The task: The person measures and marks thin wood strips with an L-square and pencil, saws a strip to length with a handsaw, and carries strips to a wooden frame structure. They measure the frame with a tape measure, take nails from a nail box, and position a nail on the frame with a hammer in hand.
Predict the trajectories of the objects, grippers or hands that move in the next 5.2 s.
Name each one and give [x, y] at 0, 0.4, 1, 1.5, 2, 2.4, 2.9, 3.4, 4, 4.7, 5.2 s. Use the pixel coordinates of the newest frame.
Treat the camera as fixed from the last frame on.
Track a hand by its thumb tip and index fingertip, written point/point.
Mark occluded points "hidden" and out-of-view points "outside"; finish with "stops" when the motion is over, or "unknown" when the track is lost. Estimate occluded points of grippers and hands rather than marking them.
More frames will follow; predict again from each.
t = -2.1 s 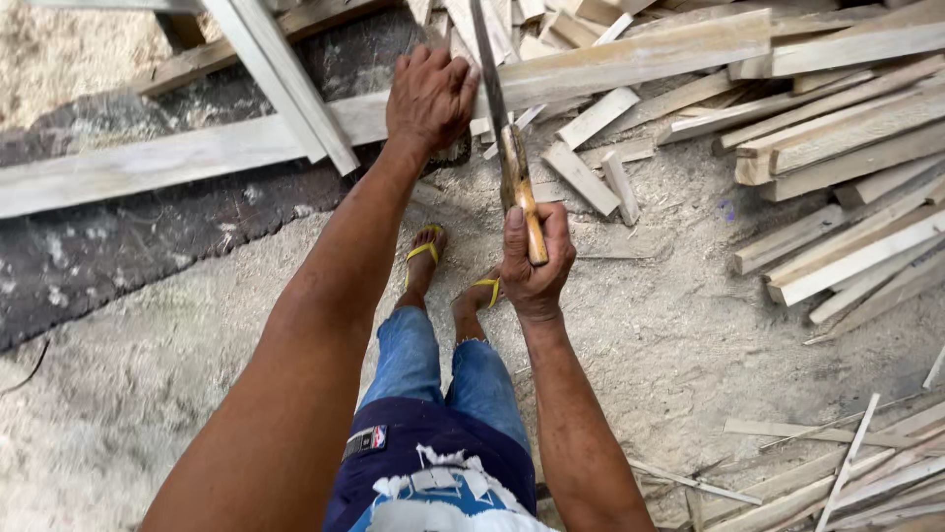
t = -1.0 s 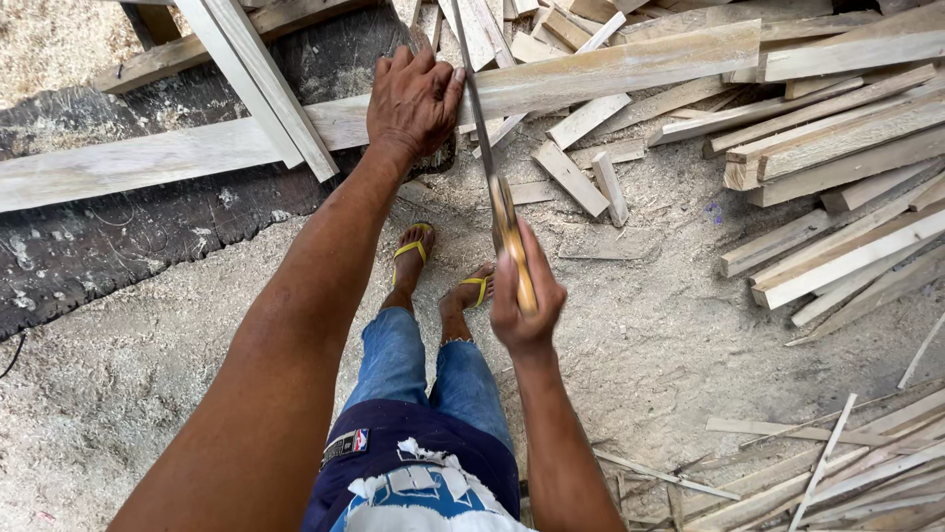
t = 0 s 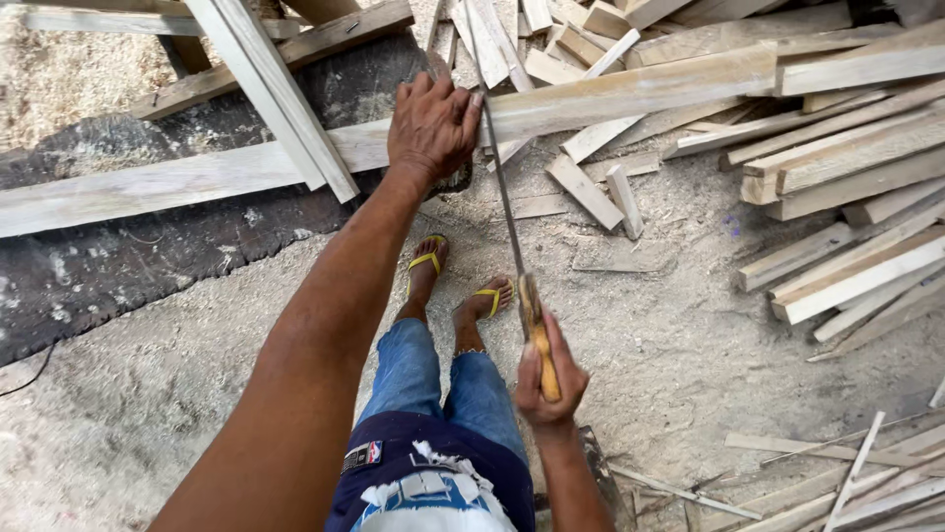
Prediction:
handsaw with wooden handle: [511, 229] [507, 210] [511, 246] [512, 266] [515, 273] [498, 201] [498, 200] [493, 185] [504, 268] [481, 140] [481, 168]
left hand: [481, 95]/[460, 117] [482, 98]/[466, 111] [476, 100]/[460, 116] [476, 102]/[458, 116] [476, 104]/[458, 117] [477, 109]/[462, 114] [476, 112]/[458, 114] [477, 113]/[461, 105] [472, 124]/[456, 128] stops
right hand: [530, 330]/[547, 291] [521, 303]/[538, 270] [529, 356]/[550, 314] [528, 374]/[550, 331] [526, 380]/[546, 334] [509, 303]/[530, 262] [508, 304]/[529, 259] [499, 273]/[515, 229] [520, 388]/[544, 346] [487, 214]/[504, 181] [490, 245]/[512, 212]

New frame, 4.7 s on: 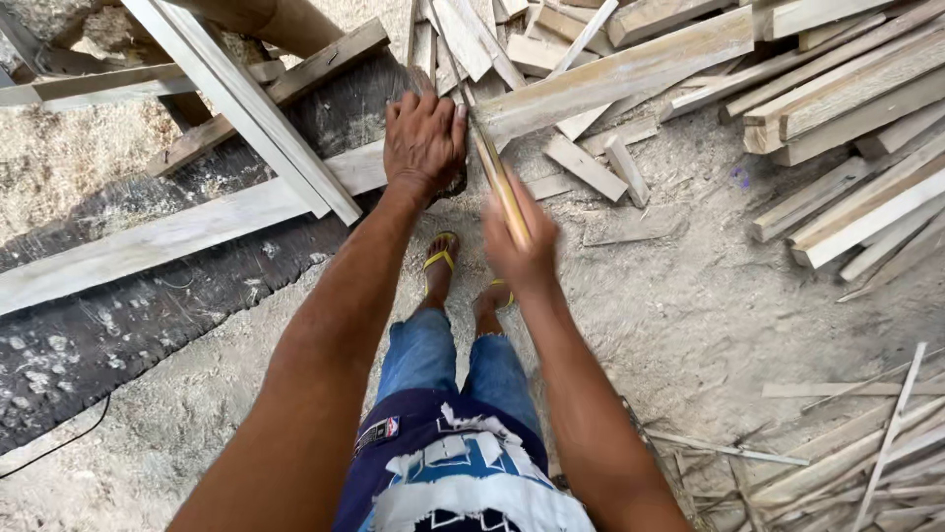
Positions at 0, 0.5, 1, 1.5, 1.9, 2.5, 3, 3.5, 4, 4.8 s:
handsaw with wooden handle: [475, 126] [479, 153] [493, 186] [503, 228] [483, 164] [524, 302] [498, 195] [437, 272] [33, 286] outside
short pale wood strip: [613, 77] [613, 77] [613, 77] [613, 77] [613, 77] [623, 101] [707, 95] [188, 410] outside outside
left hand: [465, 111]/[450, 117] [463, 111]/[450, 119] [461, 113]/[448, 121] [462, 117]/[452, 121] [487, 74]/[461, 41] [524, 157]/[546, 100] [559, 141]/[581, 92] [370, 262]/[331, 215] [250, 392]/[190, 376] [103, 465]/[93, 469]
right hand: [492, 196]/[503, 161] [498, 225]/[515, 190] [514, 265]/[529, 227] [520, 305]/[539, 263] [494, 248]/[511, 212] [550, 437]/[575, 386] [503, 251]/[518, 221] [534, 345]/[529, 310] [240, 314]/[180, 313] [131, 334]/[62, 350]

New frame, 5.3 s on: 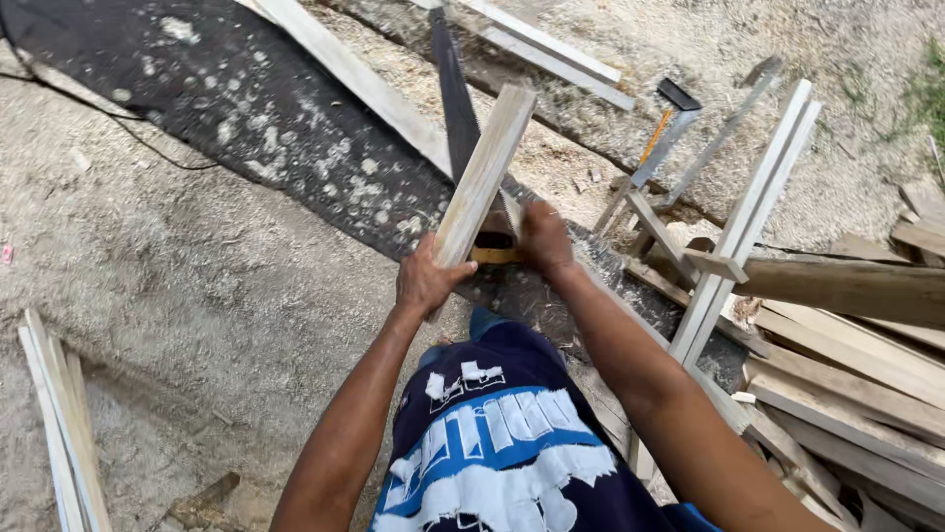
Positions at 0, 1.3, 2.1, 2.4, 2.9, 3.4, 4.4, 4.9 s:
short pale wood strip: [483, 177] [116, 300] outside outside outside outside outside outside
orange pencil: [656, 134] [192, 226] outside outside outside outside outside outside
left hand: [475, 268]/[441, 244] [238, 345]/[193, 333] outside outside outside outside outside outside
right hand: [524, 213]/[523, 204] [187, 241]/[227, 248] outside outside outside outside outside outside

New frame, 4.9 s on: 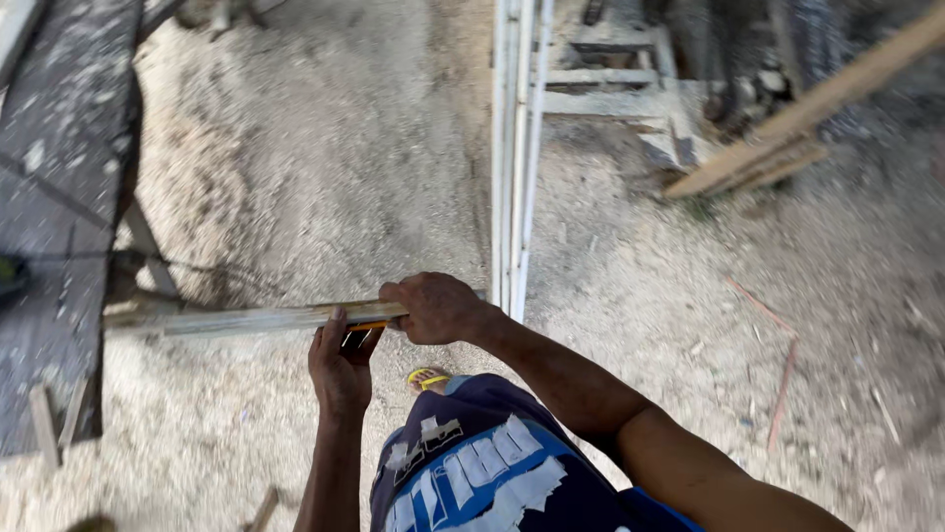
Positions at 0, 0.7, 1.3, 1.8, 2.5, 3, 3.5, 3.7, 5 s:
short pale wood strip: [295, 316] [490, 348] [809, 383] outside outside outside outside outside outside
orange pencil: [369, 325] [520, 397] [791, 431] [933, 400] outside outside outside outside outside
left hand: [333, 316]/[345, 310] [511, 368]/[520, 376] [807, 406]/[798, 407] outside/[941, 387] outside outside outside outside outside
right hand: [397, 329]/[390, 306] [536, 417]/[548, 397] [840, 477]/[856, 458] outside outside outside outside outside outside

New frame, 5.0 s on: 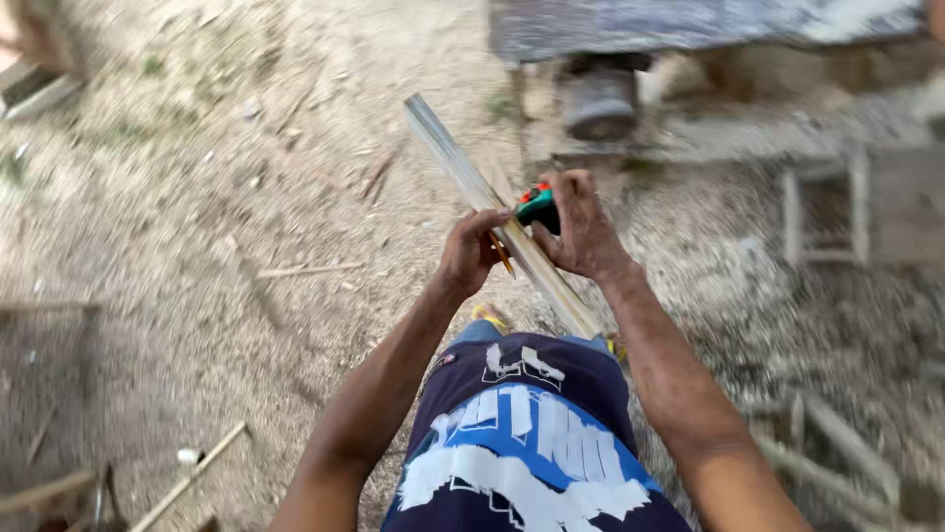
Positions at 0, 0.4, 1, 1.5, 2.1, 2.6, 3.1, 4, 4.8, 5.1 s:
short pale wood strip: [505, 222] [352, 172] [172, 41] outside outside outside outside outside outside outside
orange pencil: [502, 256] [370, 196] [185, 58] outside outside outside outside outside outside outside
green and orange tape measure: [539, 207] [342, 136] outside outside outside outside outside outside outside outside
left hand: [501, 211]/[504, 217] [335, 166]/[349, 167] [151, 45]/[157, 39] outside outside outside outside outside outside outside
right hand: [535, 229]/[546, 176] [374, 175]/[357, 135] [166, 4]/outside outside outside outside outside outside outside outside

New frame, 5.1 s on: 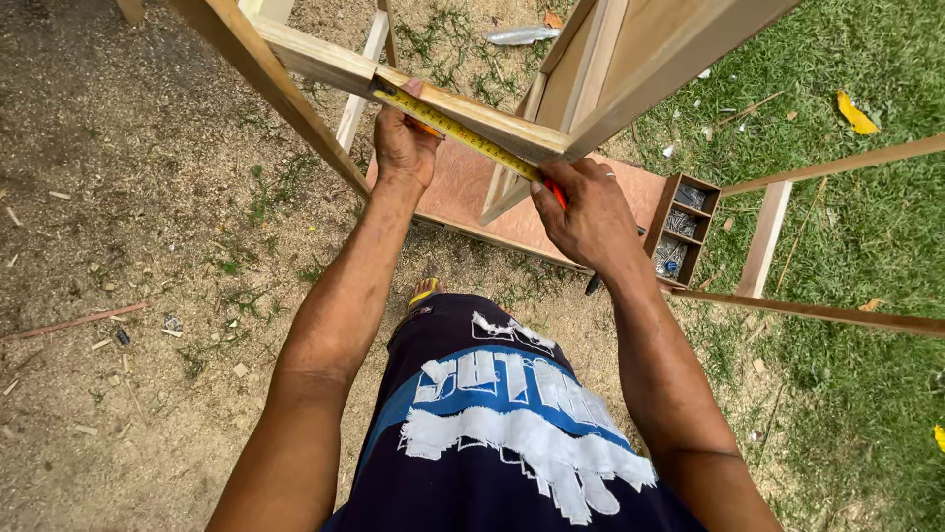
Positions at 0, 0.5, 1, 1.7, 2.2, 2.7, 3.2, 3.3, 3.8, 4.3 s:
short pale wood strip: [409, 90] [405, 96] [400, 94] [382, 99] [411, 112] [411, 103] [410, 100] [410, 100] [411, 100] [408, 120]
orange pencil: [427, 130] [426, 129] [435, 141] [426, 145] [420, 148] [421, 138] [422, 138] [420, 138] [420, 136] [422, 167]
green and orange tape measure: [554, 192] [452, 107] [450, 87] [419, 101] [556, 200] [625, 192] [628, 191] [627, 192] [622, 203] [578, 281]
left hand: [412, 85]/[420, 86] [412, 90]/[416, 83] [415, 98]/[425, 86] [381, 101]/[424, 109] [383, 96]/[410, 97] [383, 83]/[409, 87] [385, 85]/[410, 85] [386, 84]/[410, 87] [394, 88]/[416, 94] [418, 116]/[428, 119]
right hand: [538, 188]/[540, 173] [441, 108]/[452, 111] [436, 89]/[445, 85] [386, 100]/[414, 102] [542, 202]/[554, 195] [606, 192]/[604, 183] [609, 191]/[607, 182] [612, 191]/[610, 182] [603, 200]/[599, 192] [556, 271]/[549, 254]

